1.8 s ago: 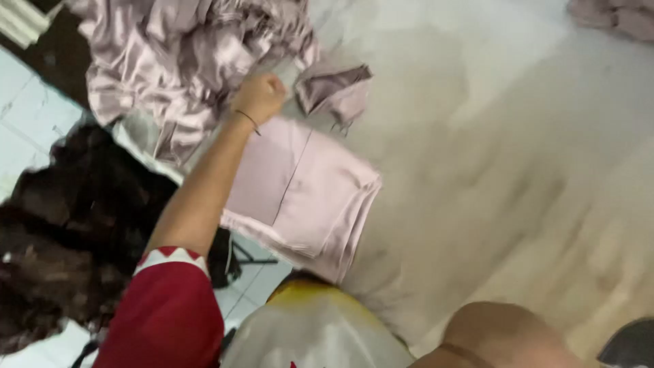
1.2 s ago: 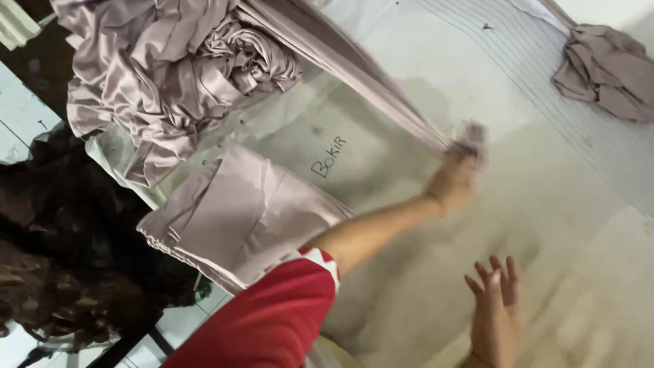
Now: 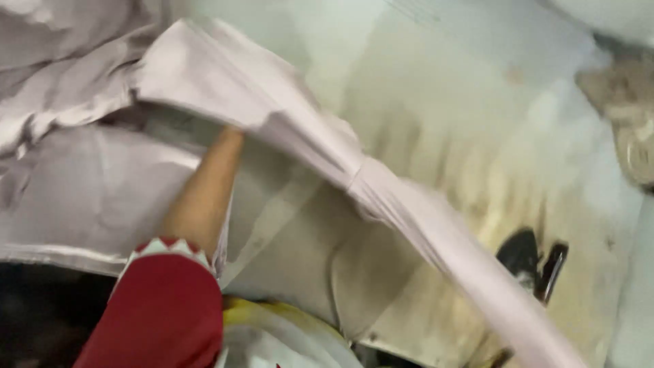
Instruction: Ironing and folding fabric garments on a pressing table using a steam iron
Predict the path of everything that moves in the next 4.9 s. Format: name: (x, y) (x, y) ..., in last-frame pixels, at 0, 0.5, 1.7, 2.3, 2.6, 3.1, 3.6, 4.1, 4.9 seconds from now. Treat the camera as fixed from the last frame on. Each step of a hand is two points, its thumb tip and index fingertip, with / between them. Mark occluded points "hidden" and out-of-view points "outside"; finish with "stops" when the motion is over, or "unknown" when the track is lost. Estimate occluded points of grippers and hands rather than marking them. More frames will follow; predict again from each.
pink satin trousers: (327, 153) (337, 246) outside outside outside outside outside outside outside
left hand: (268, 125)/(268, 122) (276, 274)/(270, 270) outside/(306, 366) outside outside outside outside outside outside

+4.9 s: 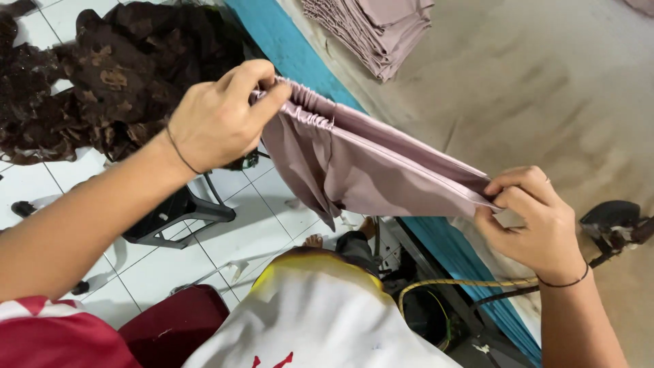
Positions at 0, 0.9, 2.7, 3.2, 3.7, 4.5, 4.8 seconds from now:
pink satin trousers: (358, 164) (372, 188) (488, 193) (624, 97) outside (521, 104) (506, 112)
left hand: (252, 93)/(279, 85) (247, 60)/(284, 57) (435, 56)/(443, 60) unknown
right hand: (485, 198)/(500, 211) (488, 261)/(504, 249) outside unknown

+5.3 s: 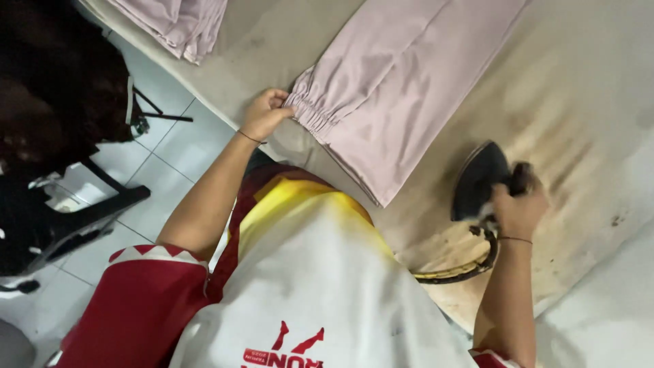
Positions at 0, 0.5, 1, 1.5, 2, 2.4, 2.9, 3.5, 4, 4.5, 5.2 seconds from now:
pink satin trousers: (399, 87) (408, 63) (424, 28) (422, 14) outside (411, 11) (434, 6) (421, 35) (441, 19) outside outside
black steam iron: (487, 184) (366, 155) (312, 105) (403, 108) (490, 2) outside (358, 61) (447, 203) (480, 218) stops
left hand: (296, 109)/(289, 98) (291, 103)/(288, 93) (227, 69)/(228, 64) (289, 107)/(292, 106) (281, 111)/(298, 102) (288, 90)/(290, 95) (274, 97)/(284, 82) (297, 97)/(299, 68) (302, 90)/(296, 66) outside outside
right hand: (500, 184)/(518, 171) (374, 149)/(385, 146) (313, 97)/(329, 93) (421, 102)/(423, 116) outside/(517, 2) outside (349, 33)/(408, 31) (463, 191)/(485, 196) (389, 157)/(415, 155) outside outside

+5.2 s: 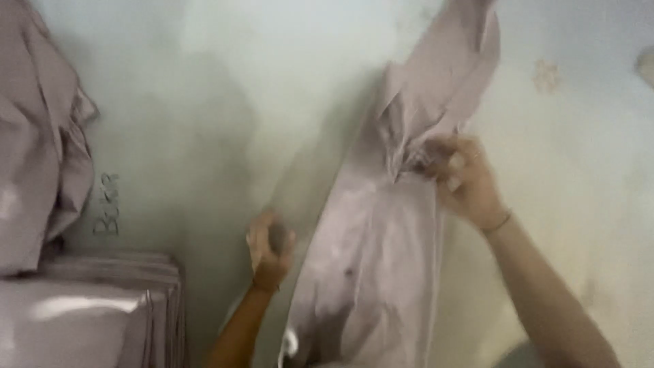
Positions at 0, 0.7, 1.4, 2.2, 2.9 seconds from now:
pink satin trousers: (388, 199) (378, 255) (369, 331) (365, 325) (394, 209)
left hand: (291, 234)/(278, 215) (332, 239)/(334, 238) (305, 339)/(310, 336) outside (354, 145)/(356, 136)
right hand: (436, 176)/(427, 158) (428, 262)/(430, 246) (453, 361)/(451, 356) outside (479, 107)/(494, 99)

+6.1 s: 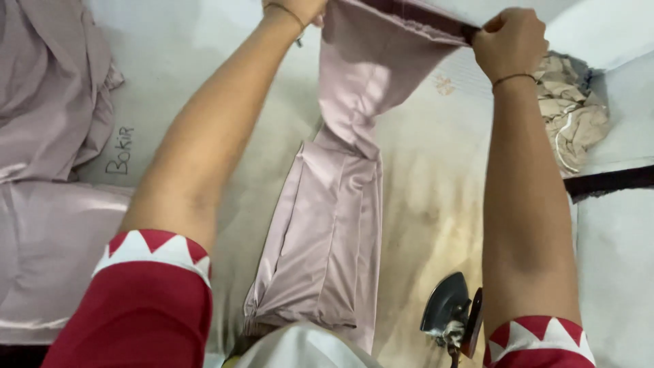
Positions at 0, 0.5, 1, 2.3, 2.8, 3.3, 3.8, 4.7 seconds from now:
pink satin trousers: (337, 189) (331, 194) (336, 203) (342, 158) (349, 147) (351, 176) (329, 257) (329, 276)
right hand: (487, 38)/(484, 35) (444, 84)/(440, 90) (389, 129)/(390, 119) (388, 84)/(394, 66) (424, 47)/(431, 51) (477, 72)/(478, 75) (382, 305)/(387, 298) (356, 345)/(364, 331)

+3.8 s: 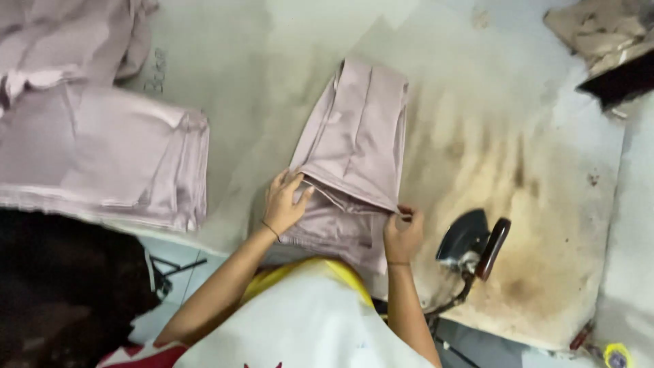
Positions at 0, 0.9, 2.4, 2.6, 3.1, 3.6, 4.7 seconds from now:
pink satin trousers: (349, 164) (348, 192) (350, 173) stops
black steam iron: (472, 245) (472, 245) (320, 228) (316, 226) (312, 227) (360, 234) (388, 103)
left hand: (312, 190)/(304, 176) (283, 250)/(284, 234) (258, 219)/(259, 216) (244, 216)/(245, 213) (236, 215)/(237, 211) (272, 217)/(271, 212) (310, 253)/(308, 252)
right hand: (397, 217)/(403, 208) (370, 257)/(379, 244) (327, 234)/(330, 226) (318, 234)/(322, 225) (315, 234)/(318, 225) (365, 243)/(372, 210) (389, 83)/(401, 100)

